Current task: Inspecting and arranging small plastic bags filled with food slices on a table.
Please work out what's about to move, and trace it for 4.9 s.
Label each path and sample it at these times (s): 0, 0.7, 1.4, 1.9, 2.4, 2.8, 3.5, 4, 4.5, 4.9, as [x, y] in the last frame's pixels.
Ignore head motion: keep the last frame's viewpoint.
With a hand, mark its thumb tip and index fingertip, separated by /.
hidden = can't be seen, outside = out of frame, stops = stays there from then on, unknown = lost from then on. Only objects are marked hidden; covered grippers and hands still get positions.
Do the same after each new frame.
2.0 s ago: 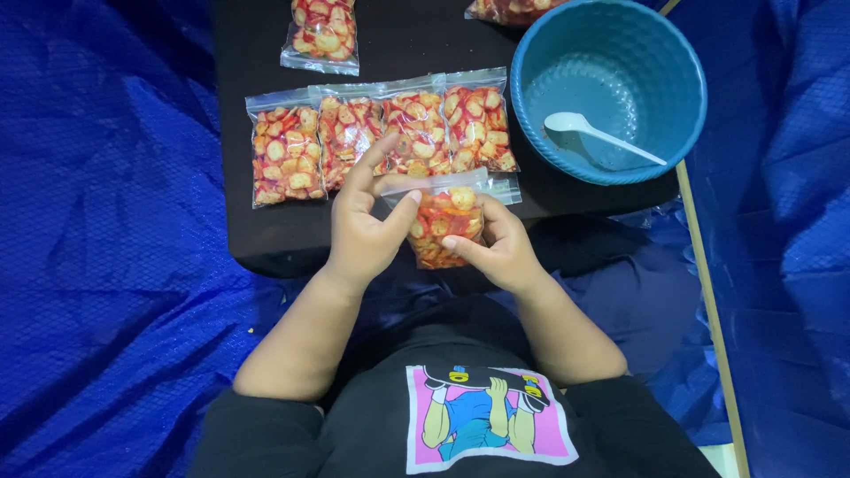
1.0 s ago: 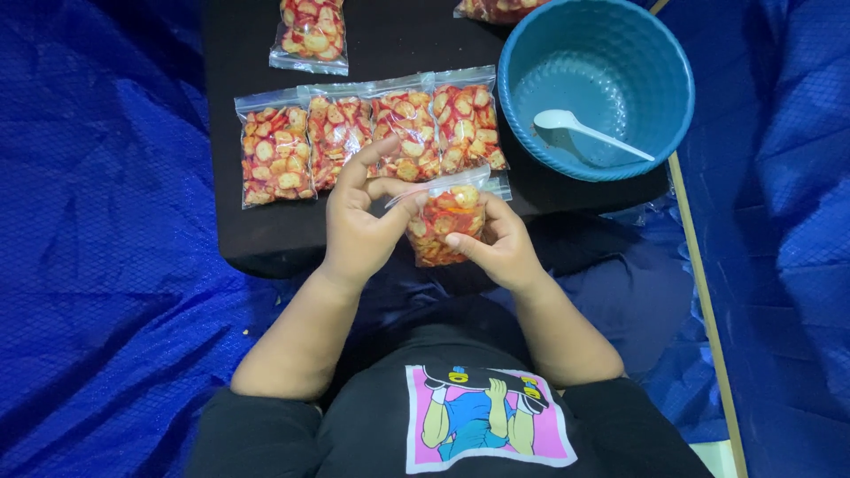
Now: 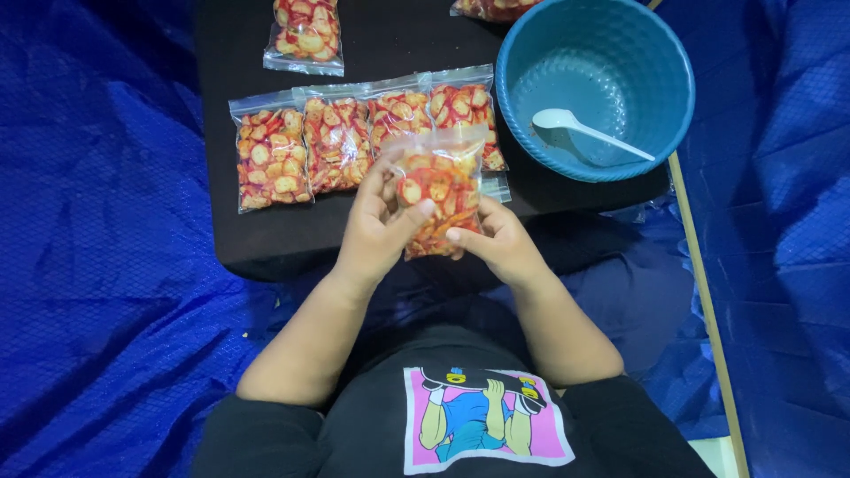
small zip bag of red-edged food slices: [438, 193] [394, 154] [358, 135] [351, 134] stops
small zip bag of red-edged food slices: [304, 29] [304, 29] [304, 29] [304, 12] outside [449, 170] [431, 177] [428, 217] [421, 193] [418, 200]
left hand: [433, 207]/[404, 147] [396, 195]/[338, 134] [356, 138]/[333, 96] [335, 41]/[273, 15] [349, 27]/outside [417, 176]/[436, 176] [375, 203]/[411, 171] [417, 203]/[434, 196] [431, 230]/[418, 205] [422, 214]/[416, 195]
right hand: [447, 236]/[446, 214] [427, 223]/[451, 154] [392, 189]/[400, 152] [399, 178]/[411, 148] [412, 181]/[420, 162] [524, 150]/[434, 189] [455, 229]/[462, 170] [470, 199]/[447, 170] [441, 234]/[439, 182] [435, 221]/[426, 201]

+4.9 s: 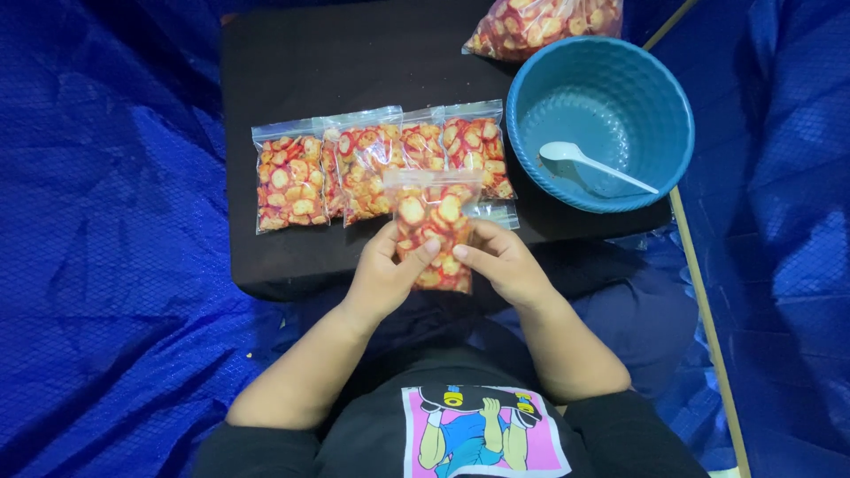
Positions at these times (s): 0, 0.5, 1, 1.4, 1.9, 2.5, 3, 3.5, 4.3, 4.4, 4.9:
small zip bag of red-edged food slices: [433, 230] [441, 226] [455, 213] [461, 211] [412, 208] [451, 235] [451, 219] [418, 212] [444, 225] [450, 229] [442, 215]
left hand: [436, 242]/[430, 224] [436, 234]/[436, 214] [456, 267]/[433, 203] [446, 258]/[424, 197] [440, 263]/[427, 223] [442, 253]/[438, 213] [444, 256]/[442, 222] [415, 235]/[408, 204] [454, 281]/[429, 210] [459, 282]/[433, 208] [423, 236]/[421, 203]
right hand: [448, 250]/[440, 231] [466, 232]/[453, 220] [465, 241]/[458, 221] [457, 253]/[460, 225] [448, 290]/[447, 253] [472, 233]/[457, 233] [466, 244]/[460, 233] [502, 228]/[489, 197] [470, 250]/[457, 228] [457, 265]/[456, 234] [476, 245]/[470, 197]

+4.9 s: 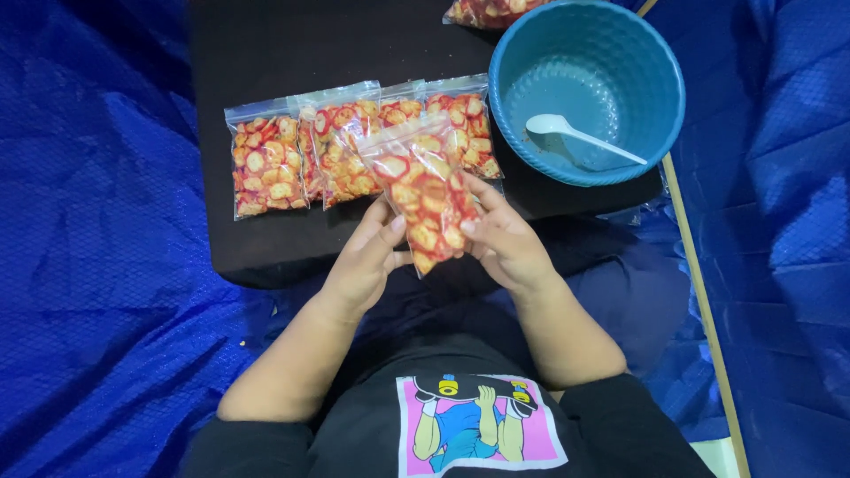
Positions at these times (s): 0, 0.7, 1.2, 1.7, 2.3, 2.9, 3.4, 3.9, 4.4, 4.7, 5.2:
small zip bag of red-edged food slices: [422, 194] [419, 219] [441, 240] [445, 213] [457, 174] [423, 207] [425, 209] [445, 224] [423, 125] [412, 127] [418, 129]
left hand: [404, 217]/[404, 183] [434, 256]/[430, 216] [432, 235]/[424, 222] [428, 229]/[429, 206] [433, 245]/[404, 184] [427, 246]/[423, 185] [431, 254]/[426, 195] [442, 258]/[424, 195] [397, 150]/[316, 81] [411, 177]/[370, 107] [460, 220]/[461, 173]
right hand: [460, 224]/[454, 174] [446, 246]/[441, 232] [447, 229]/[448, 227] [447, 256]/[445, 223] [447, 236]/[476, 177] [439, 263]/[443, 188] [428, 268]/[431, 196] [459, 234]/[477, 200] [435, 151]/[450, 120] [422, 153]/[439, 122] [454, 215]/[458, 199]

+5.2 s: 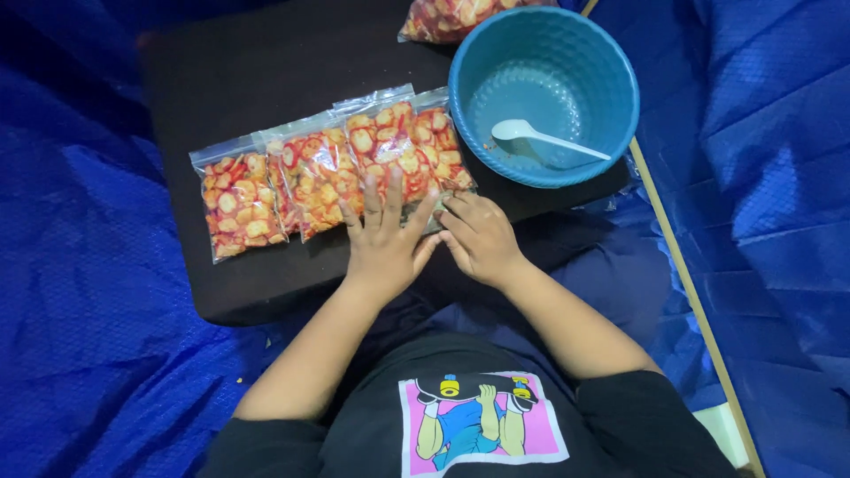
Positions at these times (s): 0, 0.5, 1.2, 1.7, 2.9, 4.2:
empty clear zip bag: [437, 216] [451, 220] [488, 235] [494, 267] [508, 284] [575, 238]
left hand: [441, 235]/[436, 190] [437, 255]/[440, 192] [446, 262]/[447, 197] [474, 253]/[468, 257] [480, 259]/[475, 245] [507, 151]/[495, 154]
right hand: [435, 231]/[436, 215] [434, 250]/[440, 216] [494, 255]/[491, 253] [494, 255]/[514, 204] [500, 247]/[494, 243] [611, 213]/[595, 202]

